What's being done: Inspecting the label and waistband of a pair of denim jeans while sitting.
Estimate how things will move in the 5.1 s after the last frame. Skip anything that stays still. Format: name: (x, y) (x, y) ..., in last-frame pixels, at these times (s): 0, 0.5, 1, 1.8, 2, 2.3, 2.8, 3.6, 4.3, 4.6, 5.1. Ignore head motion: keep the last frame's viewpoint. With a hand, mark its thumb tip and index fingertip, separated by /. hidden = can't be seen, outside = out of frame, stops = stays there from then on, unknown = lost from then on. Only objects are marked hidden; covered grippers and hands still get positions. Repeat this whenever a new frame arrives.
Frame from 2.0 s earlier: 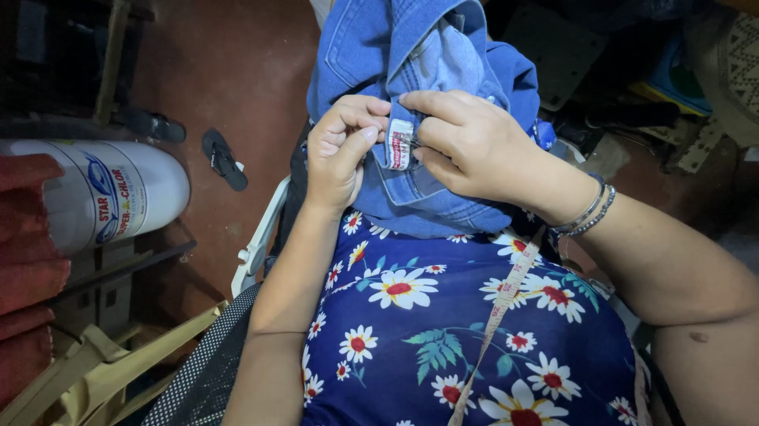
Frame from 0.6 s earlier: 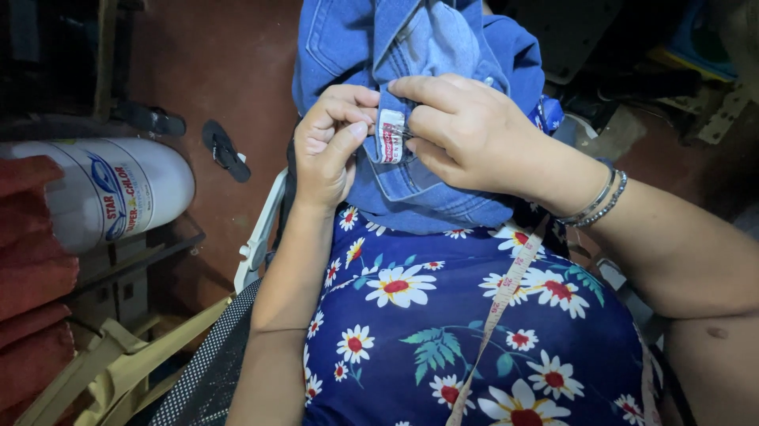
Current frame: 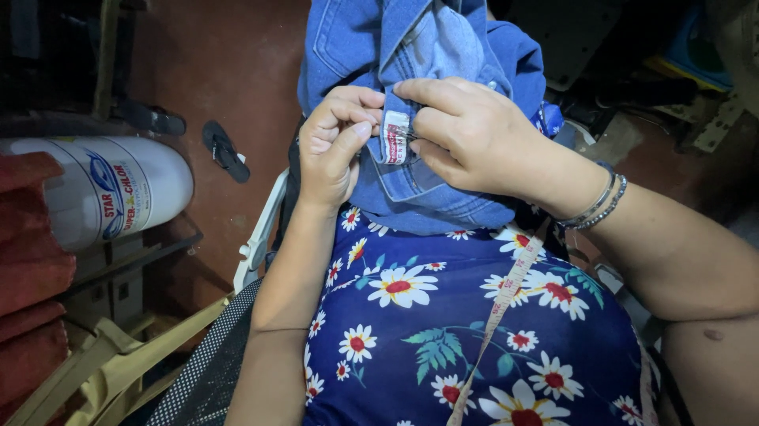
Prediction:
left hand: (366, 122)/(372, 122) (366, 121)/(372, 121) (358, 117)/(362, 116) stops

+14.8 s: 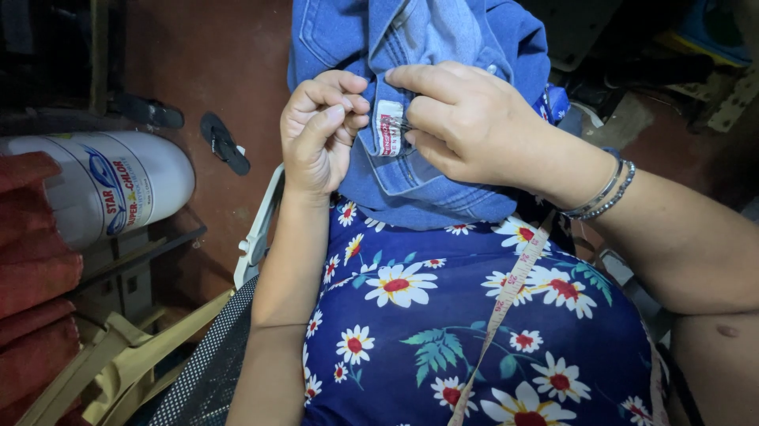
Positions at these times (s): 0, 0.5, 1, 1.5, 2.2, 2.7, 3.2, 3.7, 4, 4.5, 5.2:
blue denim jeans: (407, 91) (407, 92) (408, 91) (404, 96) (398, 97) (391, 92) (375, 101) (366, 102) stops
metal razor blade: (401, 124) (401, 125) (401, 125) (397, 138) (417, 109) (446, 75) (426, 106) (420, 118) (416, 125) (399, 142) (431, 127)
left hand: (342, 106)/(344, 105) (343, 106)/(345, 105) (342, 106)/(344, 105) (343, 113)/(350, 113) (393, 153)/(379, 134) (378, 145)/(382, 121) (374, 133)/(374, 140) (376, 134)/(381, 141) (375, 138)/(380, 145) (385, 141)/(390, 145) (386, 157)/(388, 166)
right hand: (412, 127)/(429, 124) (411, 128)/(428, 125) (411, 131)/(430, 128) (400, 141)/(426, 143) (410, 132)/(432, 137) (432, 100)/(448, 112) (421, 132)/(438, 143) (414, 144)/(440, 157) (416, 142)/(444, 158) (404, 152)/(428, 169) (433, 149)/(460, 164)

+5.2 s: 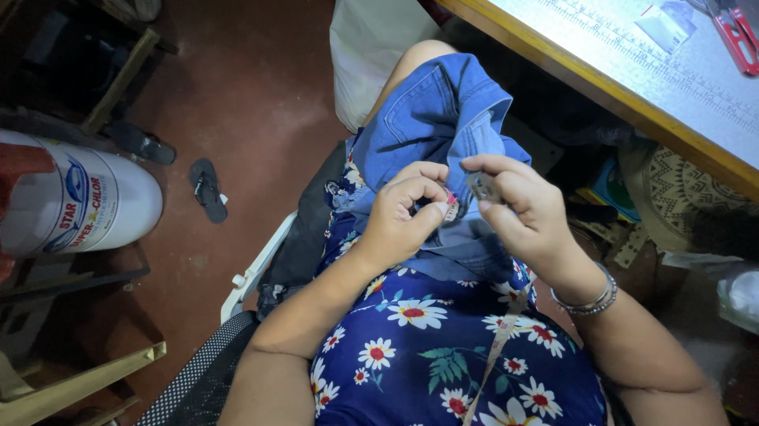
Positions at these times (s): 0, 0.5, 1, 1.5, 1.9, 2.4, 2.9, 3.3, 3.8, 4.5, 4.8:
metal razor blade: (483, 187) (478, 202) (462, 200) (462, 199) (465, 198) (466, 200) (486, 191) (526, 137) (524, 138) (496, 151) (494, 155)
left hand: (445, 202)/(446, 208) (442, 201)/(441, 205) (445, 200)/(443, 205) (446, 204)/(443, 208) (449, 208)/(445, 210) (445, 209)/(444, 211) (448, 202)/(442, 203) (461, 193)/(463, 140) (396, 146)/(420, 134) (462, 168)/(442, 165) (450, 153)/(448, 156)
right hand: (483, 201)/(497, 215) (475, 213)/(497, 228) (465, 206)/(478, 225) (466, 203)/(476, 220) (476, 204)/(481, 222) (472, 204)/(485, 221) (480, 205)/(503, 213) (513, 158)/(520, 168) (516, 155)/(515, 155) (491, 162)/(492, 169) (483, 168)/(487, 178)

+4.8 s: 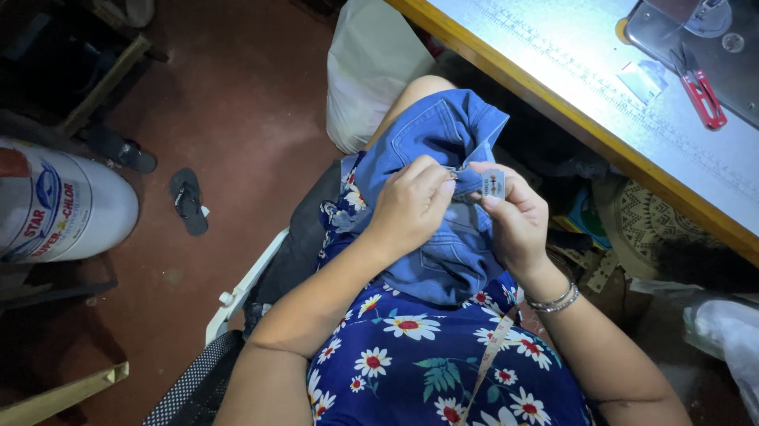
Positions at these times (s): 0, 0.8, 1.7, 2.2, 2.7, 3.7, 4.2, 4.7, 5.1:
metal razor blade: (493, 185) (472, 186) (464, 186) (473, 185) (466, 191) (461, 185) (457, 184) (480, 177) (479, 173)
left hand: (453, 181)/(450, 183) (451, 183)/(450, 191) (445, 187)/(444, 197) (441, 187)/(441, 198) (453, 183)/(439, 193) (441, 183)/(443, 192) (443, 186)/(443, 195) (437, 181)/(440, 192) (435, 177)/(438, 188)
right hand: (484, 196)/(486, 205) (470, 192)/(482, 208) (466, 195)/(477, 207) (469, 195)/(482, 207) (458, 202)/(473, 213) (462, 193)/(475, 207) (456, 190)/(468, 203) (473, 185)/(486, 202) (473, 182)/(483, 193)

